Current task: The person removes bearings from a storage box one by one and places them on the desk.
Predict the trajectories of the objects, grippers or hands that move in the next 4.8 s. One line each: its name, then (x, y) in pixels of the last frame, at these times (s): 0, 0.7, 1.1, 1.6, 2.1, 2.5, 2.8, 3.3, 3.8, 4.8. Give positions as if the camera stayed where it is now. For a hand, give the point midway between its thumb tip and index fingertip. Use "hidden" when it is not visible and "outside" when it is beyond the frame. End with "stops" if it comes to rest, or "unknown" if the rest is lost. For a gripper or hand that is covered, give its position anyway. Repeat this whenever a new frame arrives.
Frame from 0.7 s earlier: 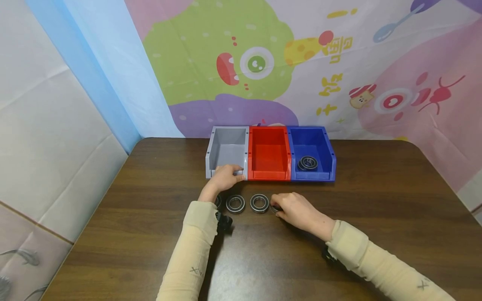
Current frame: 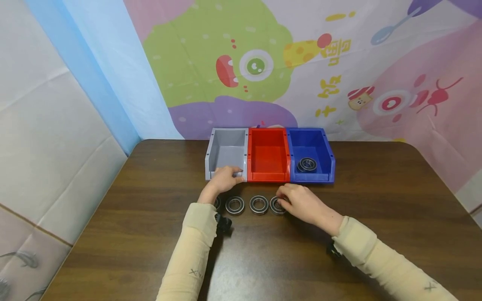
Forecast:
right hand: (274, 197) (297, 165) stops

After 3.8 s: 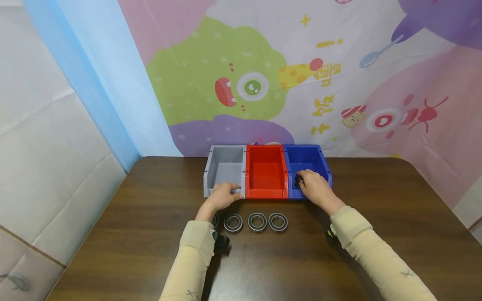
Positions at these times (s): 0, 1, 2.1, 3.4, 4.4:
metal ball bearing: (301, 179) (302, 182) (304, 194) (299, 217) (300, 222)
right hand: (293, 176) (294, 179) (295, 193) (290, 217) (291, 222)

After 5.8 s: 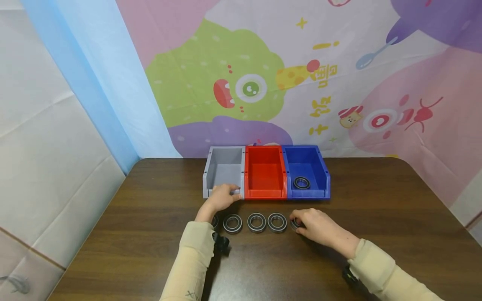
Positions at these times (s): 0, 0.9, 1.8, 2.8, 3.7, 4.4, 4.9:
right hand: (289, 221) (294, 180) (290, 182) (289, 183) (288, 182) (289, 180) (290, 177)

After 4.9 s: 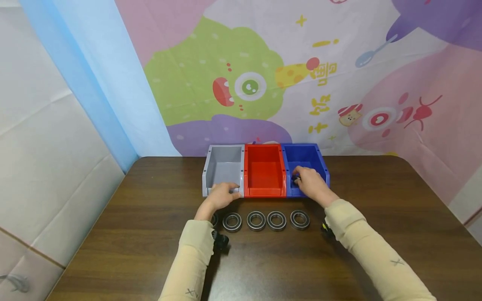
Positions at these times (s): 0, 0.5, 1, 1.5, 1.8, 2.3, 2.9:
metal ball bearing: (298, 179) (300, 179) (303, 180) (312, 186) (315, 196) (319, 213) (321, 218)
right hand: (289, 175) (292, 176) (297, 176) (303, 184) (305, 193) (307, 209) (308, 217)

